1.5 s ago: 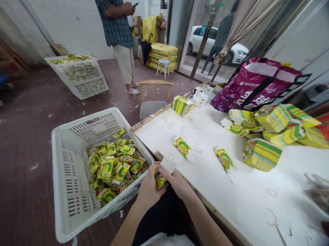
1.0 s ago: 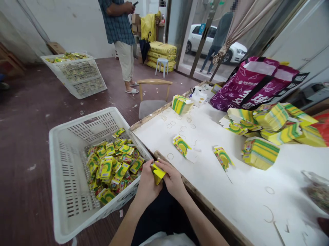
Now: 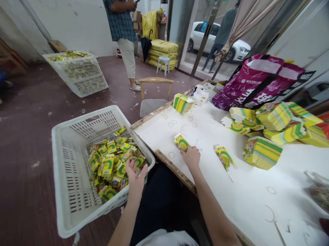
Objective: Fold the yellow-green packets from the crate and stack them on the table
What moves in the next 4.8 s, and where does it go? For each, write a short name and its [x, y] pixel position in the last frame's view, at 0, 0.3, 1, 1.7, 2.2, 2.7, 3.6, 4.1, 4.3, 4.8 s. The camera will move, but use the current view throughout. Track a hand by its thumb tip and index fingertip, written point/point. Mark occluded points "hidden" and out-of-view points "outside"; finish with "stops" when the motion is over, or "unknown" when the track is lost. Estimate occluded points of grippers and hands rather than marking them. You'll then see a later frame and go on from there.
yellow-green carton: [182, 143] [182, 144] [160, 162] [148, 171] [145, 174] [160, 165] [164, 178] [163, 176] [164, 171] [163, 172]
left hand: [145, 164]/[128, 159] [148, 166]/[138, 158] [154, 165]/[154, 157] [136, 168]/[148, 159] [135, 170]/[148, 165] unknown
right hand: [182, 152]/[186, 150] [183, 152]/[189, 148] [169, 165]/[171, 164] [155, 183]/[161, 178] [148, 192]/[154, 178] [167, 166]/[163, 165] [167, 166]/[159, 159] [165, 177]/[159, 161] [169, 171]/[163, 158] [167, 179]/[163, 174]

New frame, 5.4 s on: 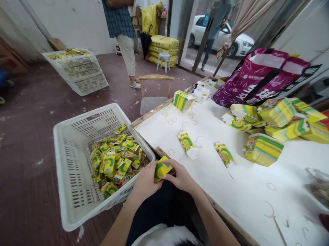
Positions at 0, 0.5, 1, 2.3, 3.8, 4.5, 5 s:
yellow-green carton: [162, 169] [163, 171] [160, 168] [125, 159] stops
yellow-green carton: [186, 141] [186, 141] [186, 141] [181, 141] [153, 168] [147, 169] [156, 164]
left hand: [159, 181]/[161, 163] [162, 183]/[164, 164] [158, 179]/[158, 160] [156, 169]/[153, 158] [147, 164]/[151, 154] [136, 166]/[149, 162] [153, 163]/[157, 156]
right hand: [164, 175]/[161, 162] [165, 168]/[164, 156] [164, 161]/[161, 155] [184, 150]/[188, 145] [160, 171]/[167, 169] [151, 185]/[157, 174] [159, 175]/[161, 163]

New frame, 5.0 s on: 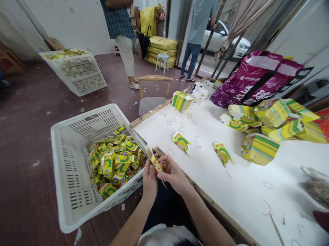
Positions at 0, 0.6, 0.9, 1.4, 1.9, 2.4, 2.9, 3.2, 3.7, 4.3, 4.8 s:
yellow-green carton: [156, 163] [159, 163] [159, 162] [160, 170] [164, 175] [162, 167] [163, 168] [131, 152] hidden hidden hidden
yellow-green carton: [181, 142] [181, 142] [181, 142] [181, 142] [181, 142] [181, 142] [181, 142] [181, 142] [184, 139] [181, 138] [147, 162]
left hand: [153, 163]/[156, 156] [154, 163]/[155, 160] [149, 160]/[149, 157] [168, 178]/[163, 161] [167, 179]/[165, 163] [163, 174]/[160, 161] [164, 177]/[162, 162] [144, 161]/[122, 150] [150, 164]/[139, 153] unknown
right hand: [158, 174]/[160, 162] [162, 164]/[165, 167] [168, 164]/[164, 162] [169, 166]/[170, 153] [166, 165]/[162, 153] [166, 169]/[161, 156] [163, 174]/[163, 158] [181, 149]/[183, 147] [183, 149]/[189, 146] [181, 148]/[184, 146] [150, 179]/[158, 164]

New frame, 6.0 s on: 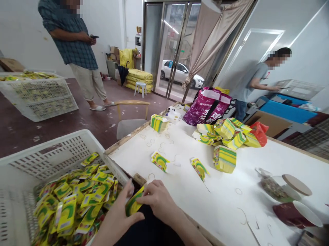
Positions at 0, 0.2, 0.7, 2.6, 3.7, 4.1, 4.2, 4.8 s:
yellow-green carton: [136, 201] [138, 202] [143, 204] hidden hidden hidden hidden hidden
yellow-green carton: [160, 161] [160, 161] [160, 161] [160, 161] [126, 197] [122, 201] [133, 193] [138, 201]
left hand: [138, 209]/[131, 184] [144, 206]/[138, 189] [145, 208]/[140, 187] unknown
right hand: [143, 198]/[134, 199] [146, 190]/[154, 167] [144, 190]/[138, 187] [155, 177]/[158, 171] [134, 206]/[140, 194] [125, 232]/[131, 201] [133, 208]/[136, 195] [141, 208]/[132, 210]

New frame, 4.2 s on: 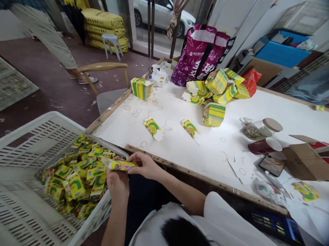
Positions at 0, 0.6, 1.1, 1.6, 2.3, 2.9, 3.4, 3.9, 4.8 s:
yellow-green carton: [120, 165] [128, 169] [136, 173] [132, 169] [133, 169] [107, 176] [82, 184] stops
yellow-green carton: [153, 127] [153, 127] [153, 127] [153, 127] [153, 127] [153, 127] [148, 127] [115, 171] [162, 147]
left hand: [111, 169]/[120, 162] [136, 177]/[126, 158] [144, 173]/[130, 158] [140, 172]/[126, 158] [138, 175]/[131, 162] unknown
right hand: [124, 176]/[127, 164] [134, 173]/[125, 177] [129, 167]/[127, 158] [139, 166]/[124, 160] [134, 176]/[132, 153] [143, 141]/[146, 136] [152, 135]/[156, 130] [129, 170]/[131, 163] [151, 152]/[151, 152]

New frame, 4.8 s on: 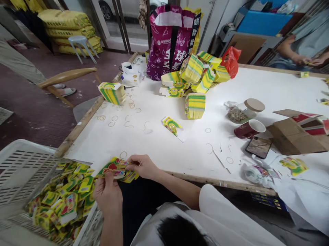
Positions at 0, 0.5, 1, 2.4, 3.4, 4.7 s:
yellow-green carton: [116, 171] [120, 180] [120, 188] [121, 180] [124, 182] [119, 179]
left hand: [109, 169]/[108, 162] [134, 178]/[122, 165] [136, 178]/[118, 164] [126, 180]/[121, 166] [131, 182]/[127, 166] [131, 179]/[122, 167]
right hand: [124, 167]/[126, 167] [126, 171]/[125, 154] [128, 169]/[119, 162] [128, 166]/[134, 168] [128, 169]/[129, 167] [128, 178]/[122, 165]

